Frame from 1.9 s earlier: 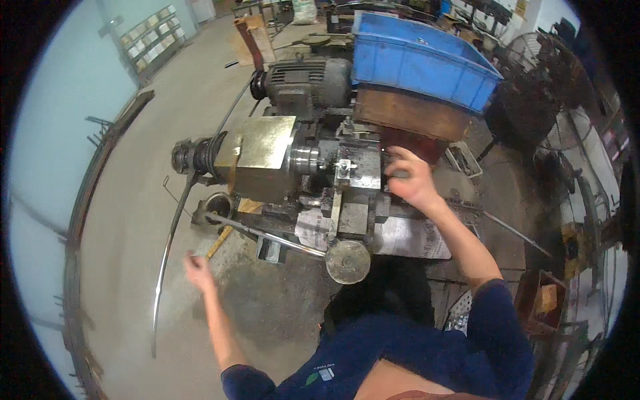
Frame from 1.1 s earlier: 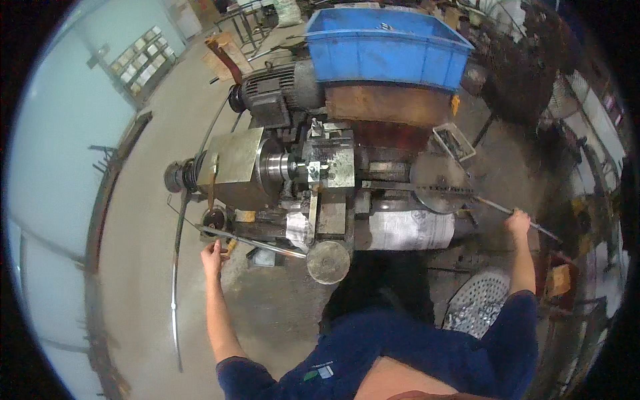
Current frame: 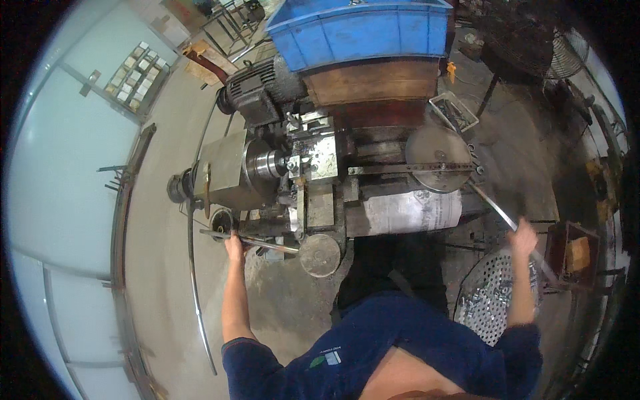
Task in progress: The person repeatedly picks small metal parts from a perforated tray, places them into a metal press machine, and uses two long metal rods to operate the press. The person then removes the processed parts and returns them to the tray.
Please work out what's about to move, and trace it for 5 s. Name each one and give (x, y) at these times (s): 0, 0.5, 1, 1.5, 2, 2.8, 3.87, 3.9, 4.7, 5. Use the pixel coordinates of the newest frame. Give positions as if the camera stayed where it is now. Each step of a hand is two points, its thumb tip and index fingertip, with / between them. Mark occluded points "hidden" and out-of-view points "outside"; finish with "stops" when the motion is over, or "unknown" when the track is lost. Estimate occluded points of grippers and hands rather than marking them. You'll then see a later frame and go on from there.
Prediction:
long curved steel clamping lever: (191, 245) (191, 245) (191, 245) (191, 245) (200, 226) (201, 224) (193, 215) (192, 216) (202, 249) (200, 239)
long steel feed lever on disc: (513, 226) (526, 171) stops
small shiny metal fitting: hidden hidden hidden hidden hidden hidden (460, 312) (460, 312) (289, 161) (285, 156)
left hand: (234, 227)/(242, 231) (256, 249)/(249, 246) (277, 251)/(269, 250) (215, 254)/(211, 248) (223, 289)/(214, 293) (214, 269)/(215, 270) (204, 260)/(209, 262) (204, 260)/(209, 262) (227, 299)/(216, 294) (230, 303)/(219, 300)
right hand: (513, 230)/(521, 219) (472, 230)/(483, 206) (463, 235)/(465, 222) (323, 171)/(316, 155) (289, 178)/(288, 170) (393, 73)/(377, 43) (449, 331)/(459, 317) (449, 331)/(459, 316) (305, 180)/(299, 171) (292, 170)/(292, 161)

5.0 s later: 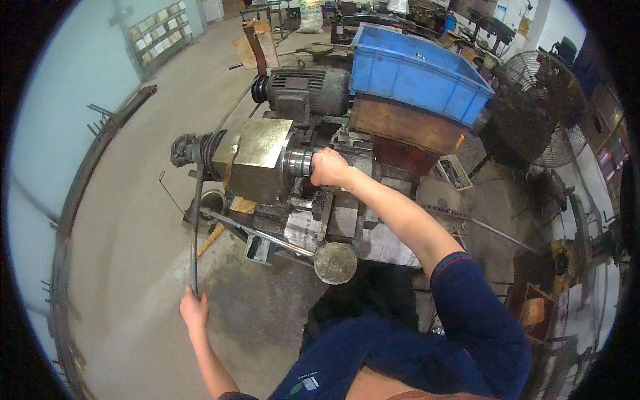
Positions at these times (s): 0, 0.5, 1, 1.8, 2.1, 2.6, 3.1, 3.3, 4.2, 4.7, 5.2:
long curved steel clamping lever: (196, 215) (196, 219) (171, 217) (179, 219) (179, 219) (179, 219) (179, 219) (179, 219) (179, 219) (179, 219) (196, 222)
long steel feed lever on disc: (504, 235) (504, 235) (504, 235) (504, 236) (503, 242) (468, 294) (488, 277) (508, 240) (504, 232) stops
sliding steel tool carriage: (352, 165) (352, 165) (352, 165) (352, 165) (350, 175) (336, 174) (340, 174) (351, 172) stops
left hand: (203, 296)/(191, 290) (200, 293)/(190, 291) (154, 271)/(150, 266) (235, 248)/(230, 243) (220, 214)/(223, 223) (223, 214)/(226, 219) (223, 215)/(225, 225) (225, 212)/(229, 222) (256, 254)/(246, 250) (161, 252)/(157, 254) (194, 273)/(187, 281)
right hand: (319, 178)/(320, 170) (310, 160)/(317, 159) (345, 155)/(346, 145) (496, 236)/(500, 228) (498, 248)/(503, 240) (463, 298)/(469, 295) (484, 277)/(491, 272) (498, 243)/(510, 230) (454, 239)/(456, 228) (319, 177)/(318, 168) (315, 178)/(315, 169)

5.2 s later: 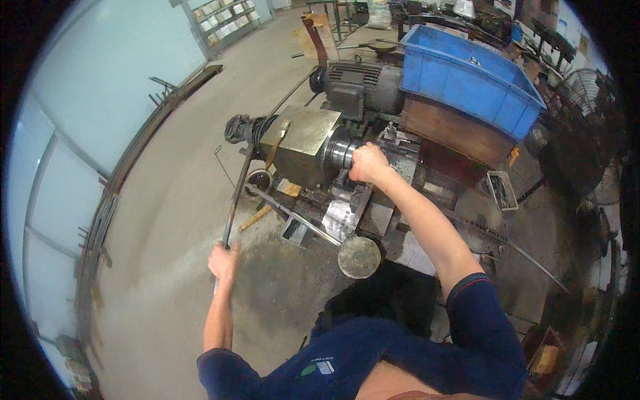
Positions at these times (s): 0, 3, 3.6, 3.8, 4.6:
long curved steel clamping lever: (238, 195) hidden (247, 164) (243, 175) (236, 195)
small shiny metal fitting: hidden (429, 375) (503, 324) (446, 240) (356, 154)
right hand: (358, 171)/(360, 163) (421, 380)/(423, 380) (491, 347)/(494, 331) (452, 272)/(447, 251) (355, 161)/(361, 158)

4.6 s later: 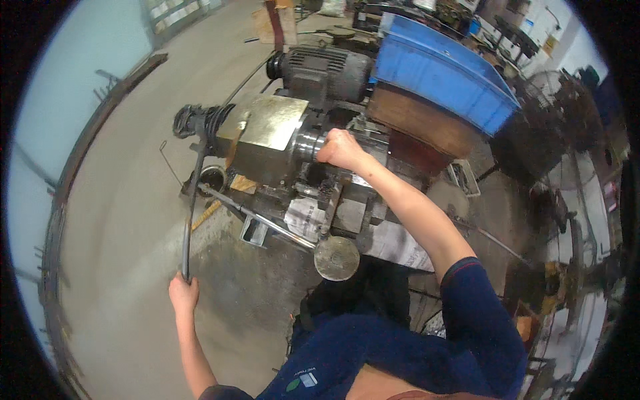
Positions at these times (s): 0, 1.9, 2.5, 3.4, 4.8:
long curved steel clamping lever: (193, 200) (180, 194) (180, 194) (180, 194) (181, 186)
long steel feed lever on disc: (502, 245) (487, 278) (466, 305) (506, 250) (506, 250)
left hand: (193, 279)/(185, 280) (231, 193)/(232, 202) (234, 194)/(234, 203) (226, 212)/(227, 215) (169, 240)/(162, 248)
right hand: (324, 154)/(330, 151) (486, 277)/(491, 273) (457, 306)/(464, 302) (460, 266)/(476, 251) (328, 168)/(327, 158)

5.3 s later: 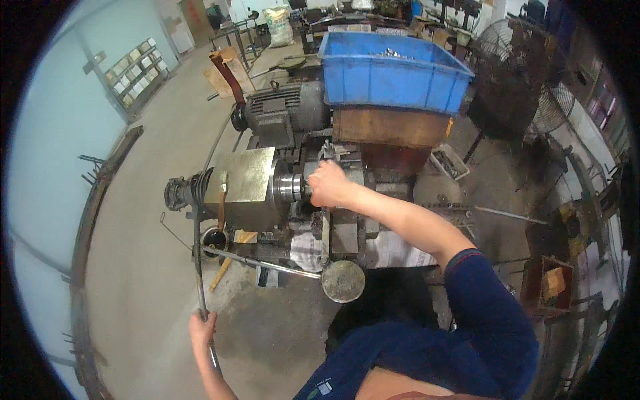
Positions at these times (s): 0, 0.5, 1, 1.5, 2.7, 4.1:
long curved steel clamping lever: (197, 250) (198, 244) (200, 237) (197, 236) (198, 258) (182, 258)
small shiny metal fitting: hidden hidden hidden (459, 336) (306, 184) (306, 188)
left hand: (213, 313)/(210, 316) (208, 300)/(207, 300) (205, 289)/(202, 293) (206, 287)/(203, 292) (221, 336)/(214, 337) (263, 282)/(254, 278)
right hand: (322, 193)/(324, 186) (414, 122)/(402, 95) (476, 342)/(480, 337) (453, 346)/(455, 344) (314, 195)/(314, 191) (477, 224)/(475, 219)

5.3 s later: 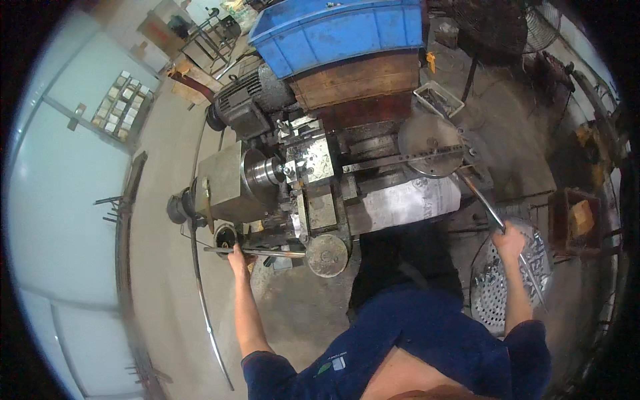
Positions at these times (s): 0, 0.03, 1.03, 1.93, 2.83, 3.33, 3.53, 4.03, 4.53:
long curved steel clamping lever: (196, 260) (196, 260) (196, 260) (196, 260) (207, 257) (204, 246) (203, 250) (199, 246) (197, 246)
long steel feed lever on disc: (503, 231) (502, 232) (521, 155) stops
small shiny metal fitting: (284, 169) (284, 169) (284, 169) (284, 169) (273, 170) outside hidden hidden hidden
left hand: (236, 242)/(245, 249) (235, 242)/(245, 249) (241, 253)/(246, 256) (276, 263)/(269, 263) (239, 314)/(237, 322) (230, 287)/(229, 286) (223, 290)/(223, 290) (218, 285)/(219, 286) (218, 286)/(219, 286)
right hand: (501, 232)/(507, 226) (498, 234)/(504, 228) (486, 184)/(493, 159) (435, 178)/(431, 162) (283, 184)/(283, 176) (307, 32)/(283, 8) (393, 88)/(378, 58) (483, 305)/(486, 297) (480, 298)/(483, 296)

